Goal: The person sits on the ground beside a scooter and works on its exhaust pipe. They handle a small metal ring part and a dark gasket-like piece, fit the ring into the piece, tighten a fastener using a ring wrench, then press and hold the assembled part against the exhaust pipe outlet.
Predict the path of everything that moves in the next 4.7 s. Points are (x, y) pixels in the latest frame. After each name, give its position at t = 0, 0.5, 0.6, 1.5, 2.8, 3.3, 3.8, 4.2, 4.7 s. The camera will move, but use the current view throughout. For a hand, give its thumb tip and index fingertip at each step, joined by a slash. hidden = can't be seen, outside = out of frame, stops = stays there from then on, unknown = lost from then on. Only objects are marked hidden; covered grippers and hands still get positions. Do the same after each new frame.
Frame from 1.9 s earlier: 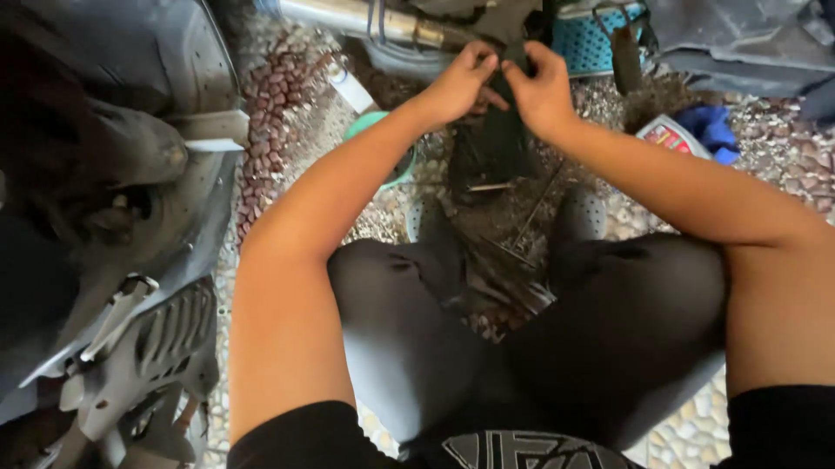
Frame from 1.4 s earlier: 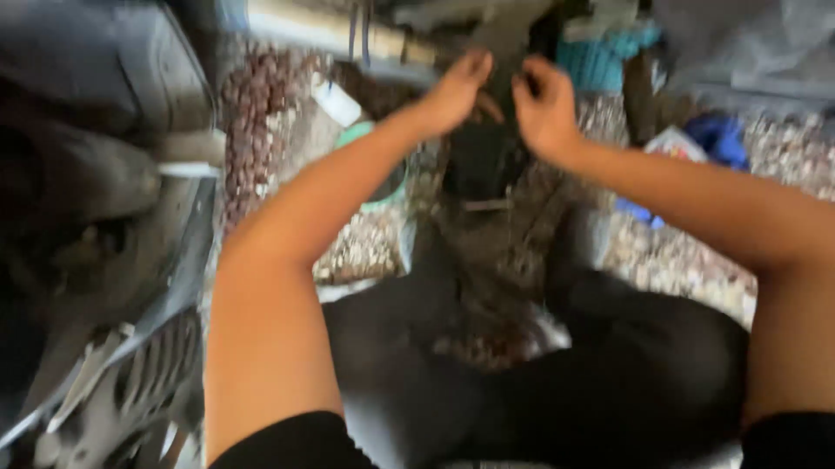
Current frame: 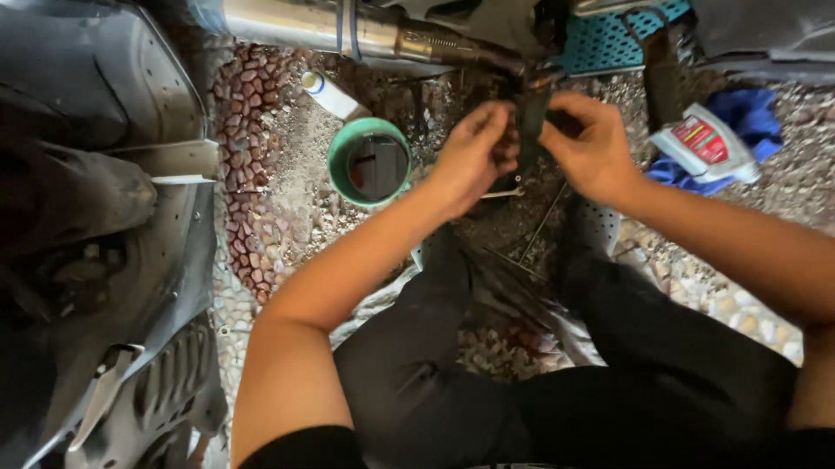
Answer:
small cylindrical metal ring: hidden (512, 162) (512, 165) (502, 160) hidden (502, 163) (513, 172) (509, 169) (512, 180)
dark green cloth-like piece: (532, 130) (526, 186) (524, 190) (519, 183) (522, 176) (528, 184) (523, 188) (520, 189) (518, 200)
left hand: (502, 110)/(517, 111) (507, 176)/(509, 157) (507, 177)/(511, 160) (494, 172)/(503, 146) (498, 180)/(511, 166) (490, 170)/(500, 152) (501, 182)/(512, 162) (492, 174)/(507, 159) (501, 186)/(508, 170)
right hand: (540, 122)/(538, 114) (530, 167)/(532, 159) (528, 172)/(531, 162) (519, 186)/(525, 169) (521, 186)/(525, 171) (547, 175)/(548, 165) (526, 184)/(532, 173) (527, 190)/(532, 173) (527, 189)/(532, 182)

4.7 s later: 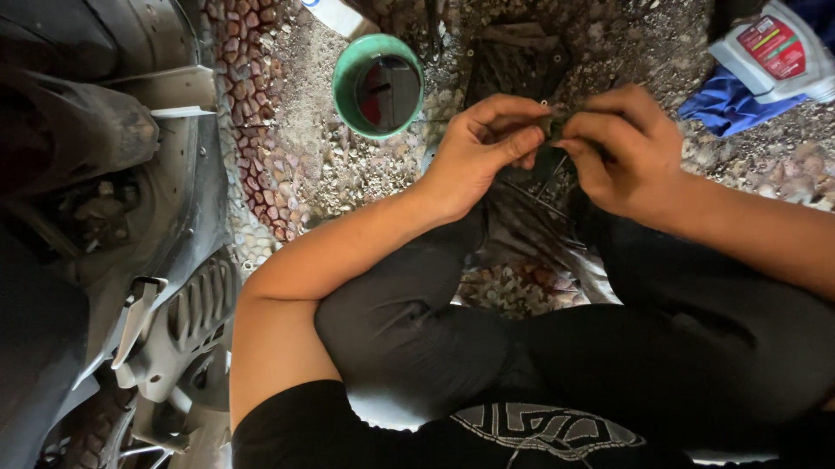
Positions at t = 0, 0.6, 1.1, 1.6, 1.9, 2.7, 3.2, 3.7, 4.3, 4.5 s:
dark green cloth-like piece: (553, 150) (561, 144) (571, 133) (562, 144) (554, 157) (582, 149) (573, 149) (554, 159) (550, 161) (556, 159)
left hand: (534, 133)/(545, 112) (537, 139)/(546, 104) (525, 124)/(534, 101) (525, 133)/(539, 115) (528, 131)/(540, 116) (524, 130)/(536, 112) (537, 146)/(542, 122) (526, 144)/(536, 131) (535, 152)/(543, 139) (536, 155)/(541, 143)
right hand: (566, 137)/(573, 128) (563, 137)/(564, 112) (581, 126)/(596, 102) (570, 146)/(563, 124) (563, 160)/(551, 136) (550, 145)/(563, 120) (571, 134)/(568, 122) (567, 132)/(561, 120) (559, 140)/(558, 119) (554, 144)/(557, 120)

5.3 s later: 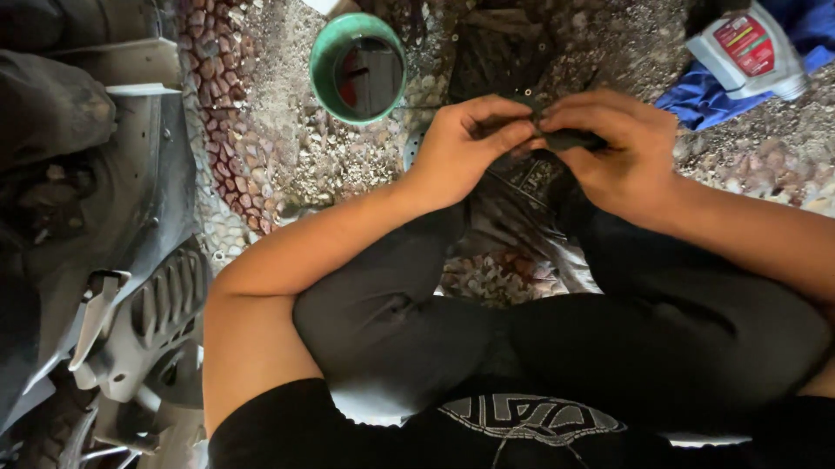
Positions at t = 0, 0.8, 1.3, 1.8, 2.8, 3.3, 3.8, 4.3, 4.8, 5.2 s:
small cylindrical metal ring: hidden (527, 110) (531, 125) (527, 122) (540, 141) (540, 145) (541, 149) (555, 128) (537, 142) (525, 123)
dark green cloth-like piece: (566, 135) (555, 131) (559, 136) (557, 141) (550, 161) (524, 153) (534, 178) (521, 152) (555, 134) (565, 119)
left hand: (524, 128)/(536, 117) (523, 130)/(521, 97) (531, 137)/(539, 98) (533, 140)/(532, 84) (534, 150)/(532, 104) (537, 161)/(546, 118) (539, 158)/(544, 118) (537, 157)/(541, 118) (531, 148)/(531, 113) (527, 140)/(523, 103)
right hand: (554, 137)/(555, 119) (573, 113)/(580, 102) (577, 114)/(560, 104) (581, 110)/(548, 104) (555, 145)/(557, 113) (555, 157)/(549, 113) (562, 151)/(558, 123) (544, 148)/(546, 109) (558, 141)/(559, 116) (585, 109)/(578, 89)

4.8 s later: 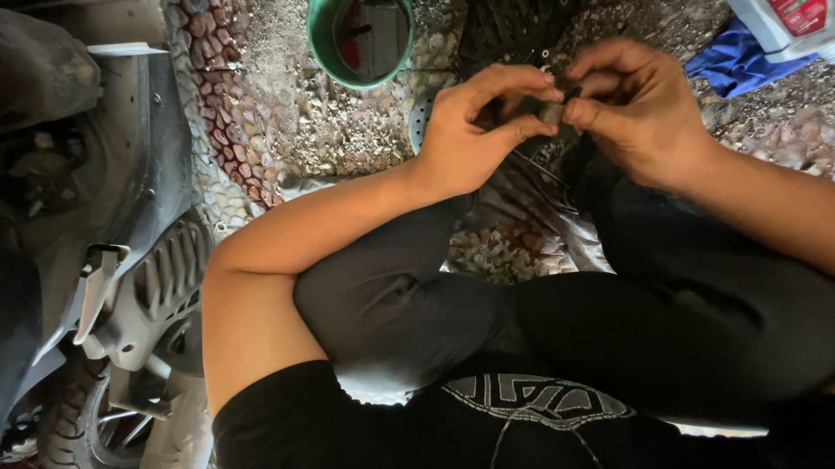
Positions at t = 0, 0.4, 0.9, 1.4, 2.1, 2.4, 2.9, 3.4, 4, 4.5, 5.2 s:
small cylindrical metal ring: (552, 113) (539, 92) (544, 101) hidden hidden hidden hidden (552, 81) (556, 100) (563, 121) (558, 89)
dark green cloth-like piece: (571, 104) (584, 88) (564, 92) (568, 119) (553, 117) (550, 114) (559, 115) (589, 92) (562, 126) (583, 130) (593, 122)
left hand: (545, 120)/(546, 81) (540, 111)/(538, 68) (541, 119)/(536, 76) (558, 156)/(558, 73) (539, 101)/(547, 74) (540, 98)/(553, 82) (543, 106)/(557, 74) (538, 101)/(539, 67) (539, 116)/(555, 88) (552, 127)/(561, 99) (542, 106)/(549, 78)
right hand: (575, 113)/(577, 83) (607, 76)/(600, 53) (568, 116)/(573, 57) (556, 125)/(552, 92) (564, 103)/(579, 93) (573, 97)/(577, 90) (585, 84)/(599, 91) (614, 54)/(633, 30) (600, 100)/(579, 101) (604, 102)/(590, 103) (634, 87)/(642, 83)

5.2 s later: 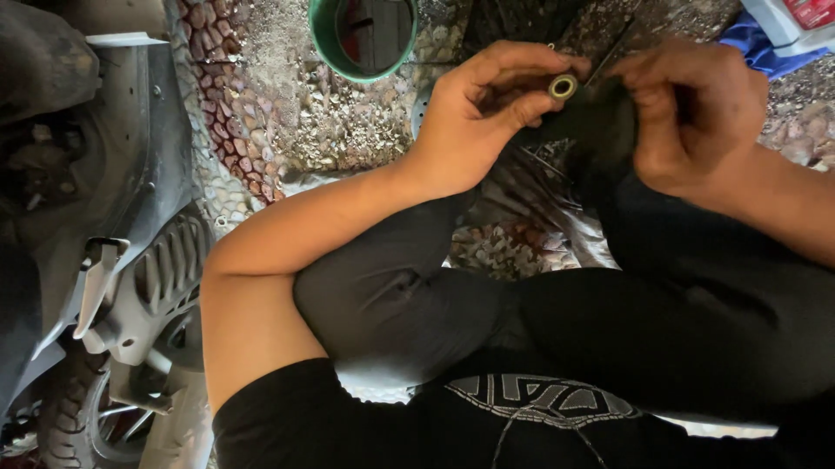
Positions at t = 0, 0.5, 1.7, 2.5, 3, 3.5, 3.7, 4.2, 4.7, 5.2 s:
small cylindrical metal ring: (562, 86) (563, 88) (554, 83) (560, 86) (569, 95) (560, 84) (562, 92) (558, 69) (561, 82) (556, 69)
dark green cloth-like piece: (598, 120) (590, 108) (598, 94) (583, 59) (573, 117) (554, 126) (551, 76) (545, 120) (555, 109) (537, 122)
left hand: (545, 103)/(553, 75) (550, 110)/(554, 76) (536, 96)/(547, 64) (546, 107)/(554, 66) (548, 112)/(556, 87) (544, 104)/(545, 80) (544, 111)/(548, 88) (544, 95)/(541, 74) (546, 106)/(545, 89) (541, 91)/(534, 69)
right hand: (640, 85)/(648, 81) (615, 77)/(624, 55) (654, 75)/(661, 115) (584, 89)/(596, 81) (586, 96)/(596, 72) (567, 115)/(577, 92) (576, 102)/(582, 89) (567, 108)/(570, 85) (578, 88)/(586, 72) (564, 103)/(569, 78)

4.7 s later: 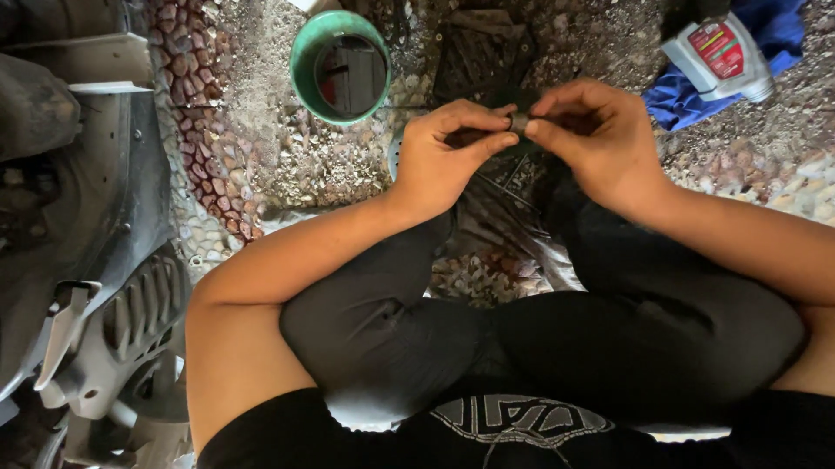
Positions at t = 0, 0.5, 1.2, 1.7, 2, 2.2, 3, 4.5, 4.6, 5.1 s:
small cylindrical metal ring: (518, 122) (513, 112) (518, 118) (522, 117) (521, 122) (524, 123) (522, 118) (521, 160) (520, 171) hidden
dark green cloth-like piece: (515, 146) (501, 156) (509, 157) (517, 147) (513, 153) (510, 157) (516, 147) (509, 135) (514, 142) (545, 135)
left hand: (507, 143)/(505, 129) (502, 131)/(495, 112) (505, 133)/(504, 118) (508, 134)/(507, 110) (509, 137)/(505, 115) (511, 140)/(508, 117) (502, 135)/(502, 120) (500, 174)/(500, 161) (496, 184)/(494, 169) (460, 171)/(455, 163)
right hand: (533, 128)/(539, 115) (522, 141)/(525, 120) (528, 132)/(526, 120) (533, 127)/(547, 110) (532, 128)/(536, 121) (536, 131)/(538, 122) (534, 125)/(525, 102) (516, 175)/(517, 144) (507, 188)/(514, 160) (522, 193)/(531, 166)

